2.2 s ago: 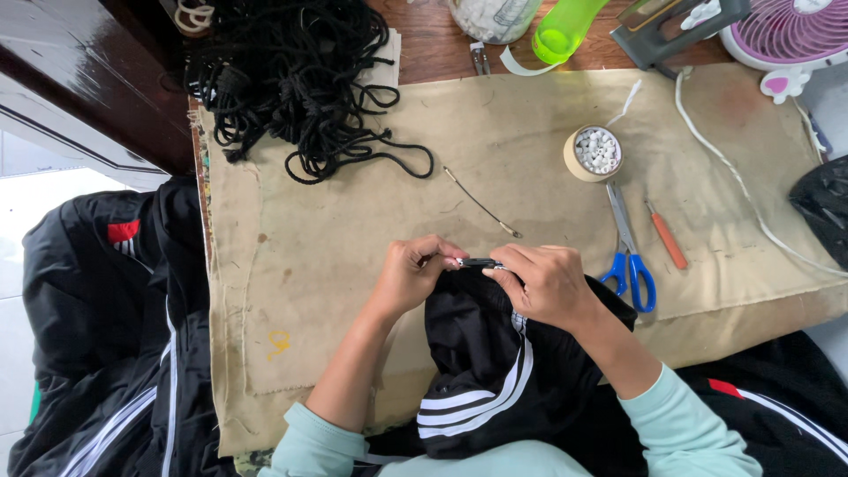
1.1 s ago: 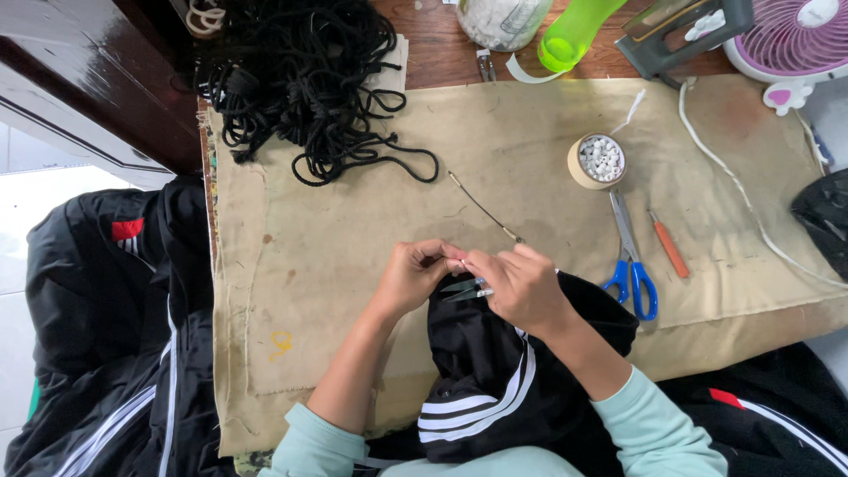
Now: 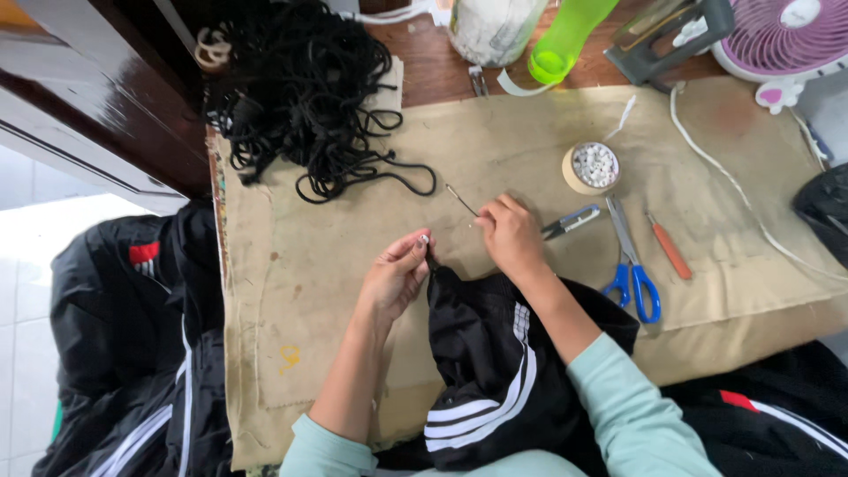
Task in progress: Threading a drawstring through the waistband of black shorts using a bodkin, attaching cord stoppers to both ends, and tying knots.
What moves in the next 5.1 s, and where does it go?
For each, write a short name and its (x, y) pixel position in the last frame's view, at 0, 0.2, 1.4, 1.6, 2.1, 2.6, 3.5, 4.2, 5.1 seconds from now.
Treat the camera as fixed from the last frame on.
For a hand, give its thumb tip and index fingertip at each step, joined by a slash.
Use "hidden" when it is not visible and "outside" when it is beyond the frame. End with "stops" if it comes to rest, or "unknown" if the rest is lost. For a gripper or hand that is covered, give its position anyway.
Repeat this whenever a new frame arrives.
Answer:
thin metal bodkin: (468, 207) (480, 210) (478, 277) (478, 276) (471, 275) (467, 279) (460, 274) (460, 270) (454, 274)
white cord stopper: (424, 238) (420, 241) (426, 253) (429, 253) (434, 253) (440, 260) (437, 259) (446, 252) (437, 255)
black drawstring: (431, 257) (428, 258) (437, 265) (439, 264) (445, 264) (451, 272) (449, 270) (454, 265) (444, 269)
left hand: (424, 240)/(427, 233) (419, 242)/(422, 234) (424, 256)/(428, 248) (428, 255)/(433, 248) (434, 252)/(441, 248) (441, 258)/(449, 260) (441, 255)/(448, 257) (447, 249)/(451, 242) (438, 248)/(447, 261)
right hand: (476, 222)/(483, 218) (490, 218)/(490, 221) (483, 275)/(471, 274) (481, 276)/(470, 274) (476, 277)/(467, 276) (472, 284)/(462, 277) (463, 281)/(447, 266) (468, 277)/(452, 255) (458, 277)/(444, 264)

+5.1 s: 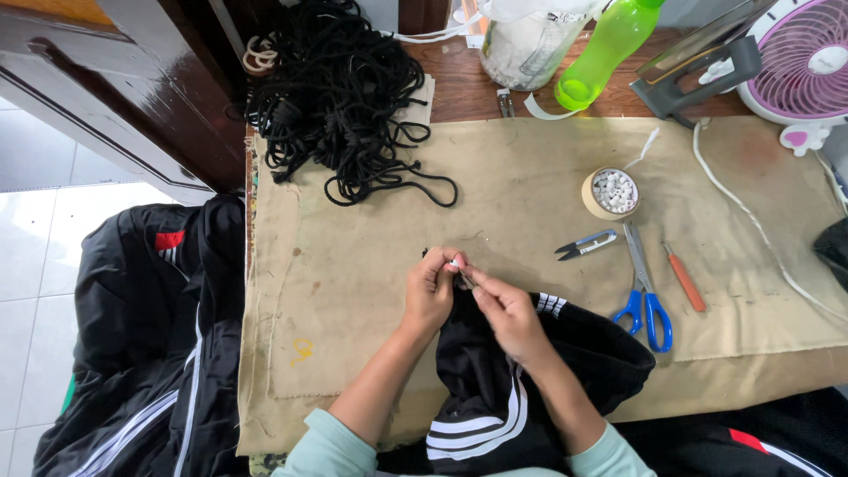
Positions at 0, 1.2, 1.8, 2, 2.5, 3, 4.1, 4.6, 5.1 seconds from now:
thin metal bodkin: (470, 284) (469, 282) (483, 284) (484, 283) (487, 282) (482, 285) hidden hidden hidden
left hand: (457, 258)/(465, 271) (457, 252)/(466, 256) (459, 255)/(468, 254) (464, 256)/(471, 256) (469, 259)/(478, 255) (472, 266)/(478, 268) (454, 264)/(455, 257) (458, 270)/(461, 265) (457, 268)/(460, 265)
right hand: (474, 287)/(461, 274) (475, 286)/(471, 280) (487, 290)/(480, 282) (489, 288)/(480, 283) (491, 286)/(483, 281) (486, 288)/(476, 288) (484, 284)/(467, 267) stops

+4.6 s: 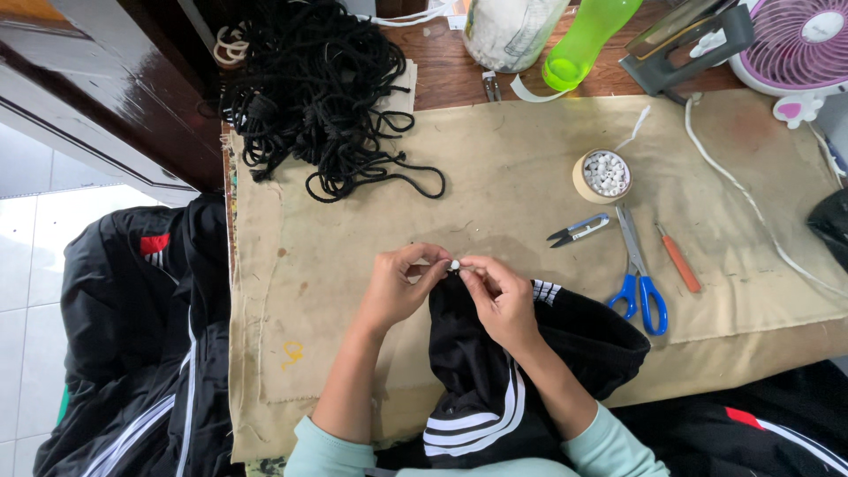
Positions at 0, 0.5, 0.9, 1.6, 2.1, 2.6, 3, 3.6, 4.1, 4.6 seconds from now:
left hand: (445, 264)/(448, 259) (444, 262)/(447, 258) (448, 265)/(449, 256) (448, 259)/(448, 245) (450, 264)/(451, 251) (453, 267)/(451, 254) (458, 269)/(454, 257) (459, 272)/(459, 269) stops
right hand: (463, 272)/(458, 261) (468, 271)/(456, 263) (469, 270)/(459, 263) (472, 269)/(456, 261) (468, 273)/(461, 270) (463, 276)/(458, 273) (461, 279)/(461, 279) (464, 281)/(462, 287) (464, 284)/(462, 290) (461, 279)/(455, 280)

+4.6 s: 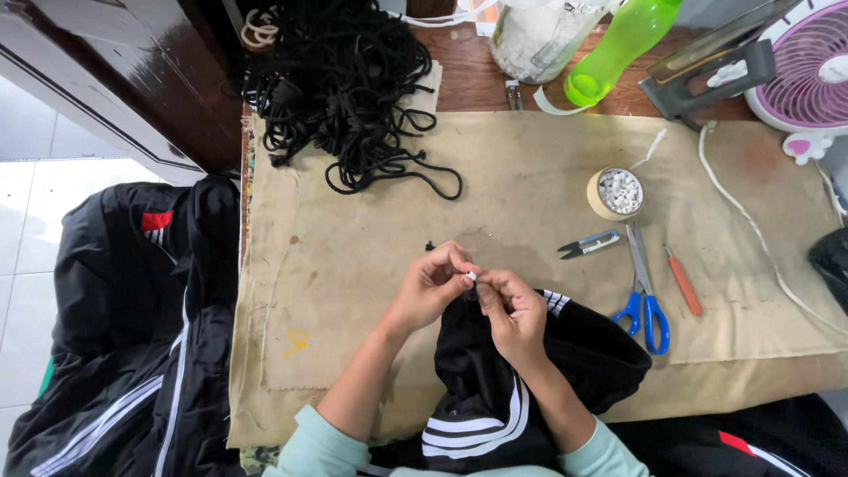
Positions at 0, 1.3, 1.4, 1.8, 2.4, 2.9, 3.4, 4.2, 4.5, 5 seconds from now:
black drawstring: (472, 288) (472, 285) (471, 285) (469, 284) (466, 282) (467, 282) (475, 278) stops
left hand: (478, 279)/(476, 272) (467, 273)/(468, 263) (465, 273)/(465, 264) (463, 272)/(459, 272) (457, 267)/(455, 273) (465, 272)/(463, 275) (472, 271)/(474, 269) (467, 269)/(466, 273) (470, 269)/(473, 265) (469, 268)/(467, 270)
right hand: (480, 281)/(474, 282) (484, 281)/(478, 276) (482, 280)/(476, 276) (482, 279)/(473, 274) (481, 280)/(470, 272) (474, 281)/(480, 267) stops

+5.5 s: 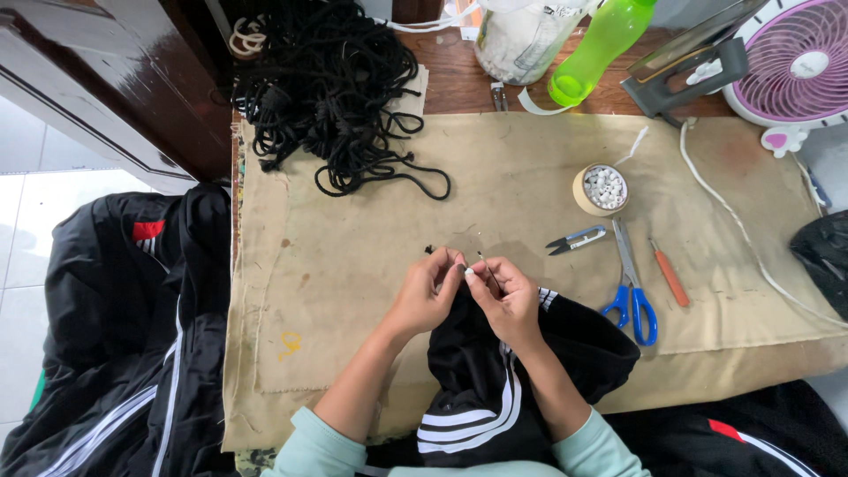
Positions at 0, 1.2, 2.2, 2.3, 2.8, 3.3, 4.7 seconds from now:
black shorts with white stripes: (514, 364) (512, 362) (522, 368) (522, 368) (523, 367) (530, 369) (542, 367)
thin metal bodkin: (492, 274) (490, 270) (481, 290) (478, 290) (533, 215) (533, 225) (533, 225)
white cord stopper: (469, 272) (468, 270) (455, 285) (452, 286) (427, 305) stops
black drawstring: (461, 268) (455, 260) (446, 269) (445, 262) (443, 257) (481, 287) (439, 289)
left hand: (457, 268)/(463, 274) (445, 253)/(451, 254) (424, 240)/(417, 233) (418, 241)/(407, 232) (414, 233)/(412, 225) (453, 263)/(446, 246) (456, 320)/(459, 331)
right hand: (468, 275)/(471, 272) (464, 273)/(468, 272) (456, 290)/(459, 286) (453, 293)/(456, 289) (519, 228)/(524, 216) (457, 285)/(465, 268) (466, 321)/(462, 318)

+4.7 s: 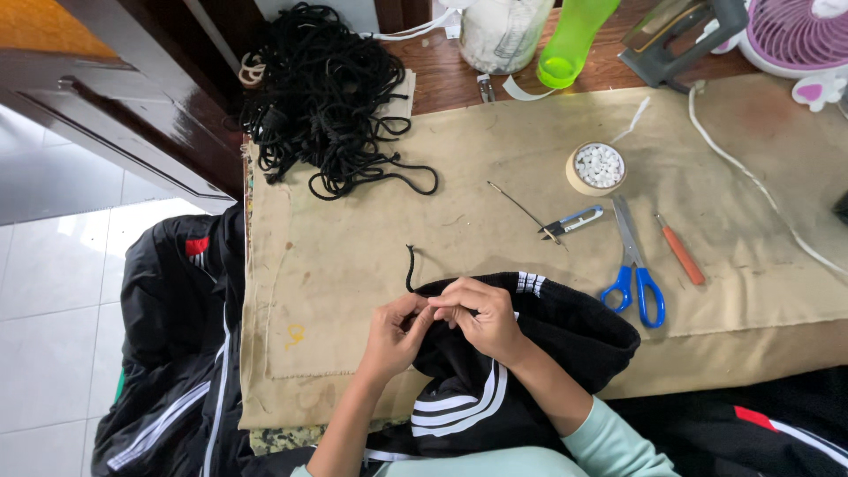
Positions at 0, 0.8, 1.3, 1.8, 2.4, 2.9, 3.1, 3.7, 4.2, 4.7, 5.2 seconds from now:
black shorts with white stripes: (514, 347) (502, 345) (483, 347) (470, 357) (483, 360) (487, 357) (489, 356) (491, 356) stops
black drawstring: (411, 277) (406, 277) (395, 284) (384, 294) (380, 292) (384, 294) stops
left hand: (433, 307)/(437, 316) (418, 324)/(421, 313) (414, 338)/(425, 338) (393, 344)/(395, 346) (378, 328)/(387, 324) (397, 328)/(401, 326) (399, 322)/(402, 314) (402, 330)/(407, 325) (403, 324)/(405, 321) (394, 324)/(396, 322) (402, 315)/(404, 311)
right hand: (433, 305)/(429, 302) (413, 344)/(440, 344) (398, 366)/(425, 361) (393, 340)/(399, 345) (388, 330)/(393, 335) (405, 315)/(406, 320) (406, 315)/(406, 321) (418, 309)/(416, 316) (415, 305)/(415, 305) (402, 320)/(396, 319) (413, 308)/(410, 314)

